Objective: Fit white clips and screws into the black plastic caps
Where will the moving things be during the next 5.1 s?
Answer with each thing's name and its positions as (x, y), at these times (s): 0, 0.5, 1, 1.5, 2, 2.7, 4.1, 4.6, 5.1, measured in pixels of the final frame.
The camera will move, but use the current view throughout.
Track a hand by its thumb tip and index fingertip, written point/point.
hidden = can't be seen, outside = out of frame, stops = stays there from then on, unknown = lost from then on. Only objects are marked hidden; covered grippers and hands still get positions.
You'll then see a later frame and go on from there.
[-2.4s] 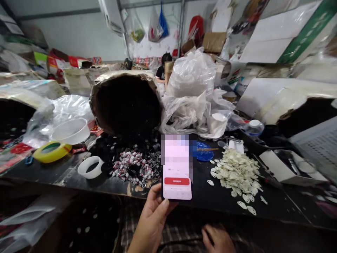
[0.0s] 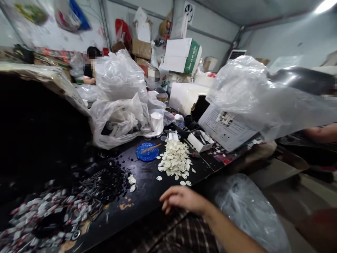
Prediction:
small dark hand tool: hidden (196, 155) (187, 154) (149, 171) hidden hidden (159, 137) (154, 141) (151, 142)
right hand: (168, 198)/(162, 199) (195, 158)/(193, 153) (187, 156)/(186, 152) (152, 172)/(144, 169) (140, 178)/(134, 169) (131, 174)/(125, 167) (155, 139)/(156, 140) (153, 146)/(155, 147) (149, 146)/(151, 146)

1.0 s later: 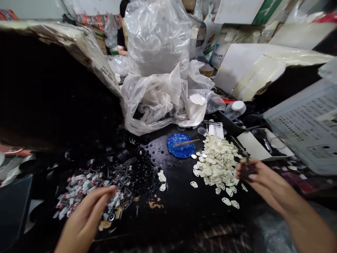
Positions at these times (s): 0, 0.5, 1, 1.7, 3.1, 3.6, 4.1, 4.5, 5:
small dark hand tool: (246, 169) (183, 176) hidden hidden (197, 129) (189, 132) (187, 135) (192, 185) (184, 183)
left hand: (108, 194)/(115, 188) (163, 158)/(167, 152) (161, 164)/(166, 163) (114, 204)/(108, 186) (127, 199)/(130, 181) (113, 212)/(115, 195) (94, 221)/(96, 204) (112, 201)/(114, 188) (154, 182)/(156, 176)
right hand: (247, 173)/(243, 163) (187, 178)/(177, 170) (171, 180)/(164, 166) (162, 174)/(155, 161) (192, 132)/(193, 133) (186, 138)/(189, 139) (184, 140)/(187, 142) (183, 186)/(184, 191) (163, 189)/(159, 172)

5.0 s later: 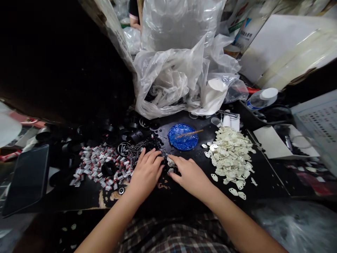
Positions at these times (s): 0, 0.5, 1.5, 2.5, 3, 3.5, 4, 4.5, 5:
small dark hand tool: (194, 169) (186, 167) (180, 166) (205, 168) (207, 146) (212, 131) (216, 119) stops
small bunch of white clips: (171, 164) (171, 164) (175, 167) (201, 166) hidden hidden hidden hidden hidden
translucent plastic bag of screws: hidden hidden hidden (186, 81) (186, 81) (195, 77) (186, 74) (195, 70) (196, 69)
left hand: (162, 165)/(165, 159) (166, 156)/(171, 152) (152, 181)/(148, 163) (163, 174)/(169, 171) (156, 169)/(161, 166) (173, 124)/(177, 122) (169, 83)/(168, 77) (183, 77)/(181, 70) (197, 41)/(194, 38)
right hand: (171, 172)/(167, 156) (181, 167)/(179, 166) (175, 171)/(172, 160) (201, 168)/(195, 161) (207, 146)/(202, 144) (204, 96)/(204, 92) (204, 38)/(203, 42) (215, 39)/(211, 44) (222, 42)/(223, 41)

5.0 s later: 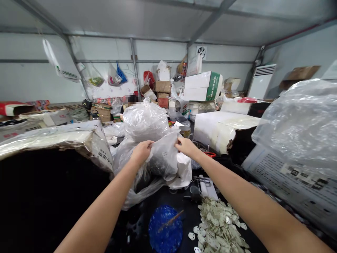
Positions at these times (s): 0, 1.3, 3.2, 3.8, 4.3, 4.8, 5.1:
translucent plastic bag of screws: (163, 156) (168, 164) hidden (169, 159) (173, 162) stops
handful of small metal screws: hidden hidden (172, 151) (184, 181) (208, 241) outside outside
left hand: (156, 145)/(155, 143) (156, 152)/(154, 152) unknown

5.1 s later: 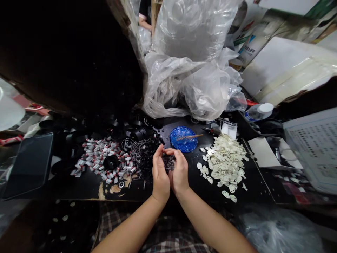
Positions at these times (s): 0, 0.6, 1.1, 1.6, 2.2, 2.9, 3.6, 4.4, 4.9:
small dark hand tool: (213, 129) (213, 129) (213, 129) (211, 127) (199, 164) (171, 168) (192, 171) (176, 186) (159, 181)
handful of small metal screws: (169, 163) (166, 170) (169, 166) (167, 161) (164, 163) stops
left hand: (158, 158)/(161, 147) (146, 163)/(157, 155) unknown
right hand: (176, 151)/(168, 155) (176, 157)/(165, 154) (195, 148)/(190, 147) (211, 130)/(209, 127) (191, 166)/(188, 164) (169, 167)/(161, 156) (188, 171)/(181, 167) (169, 186)/(162, 187) (148, 184)/(147, 182)

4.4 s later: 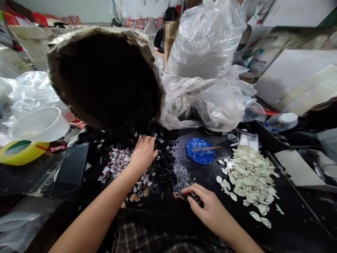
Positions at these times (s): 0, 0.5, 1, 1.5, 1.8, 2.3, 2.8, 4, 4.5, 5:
small dark hand tool: (196, 197) (175, 189) (161, 194) (168, 166) (161, 181) (155, 185) (145, 172) (203, 175) (212, 153) (215, 155)
black plastic cap: hidden (162, 183) (137, 198) (134, 175) (144, 180) (143, 187) (133, 180) (171, 189) (170, 186) (171, 185)
left hand: (157, 149)/(157, 139) (162, 190)/(158, 173) (135, 196)/(138, 188) (134, 176)/(133, 170) (142, 182)/(142, 175) (142, 188)/(144, 182) (134, 180)/(135, 174) (169, 189)/(167, 181) (169, 185)/(165, 178) (170, 184)/(167, 178)
right hand: (189, 196)/(181, 197) (170, 191)/(168, 189) (162, 192)/(159, 191) (172, 166)/(170, 165) (164, 180)/(161, 179) (157, 187)/(152, 183) (151, 172)/(150, 172) (193, 173)/(193, 172) (207, 153)/(207, 153) (208, 153)/(209, 155)

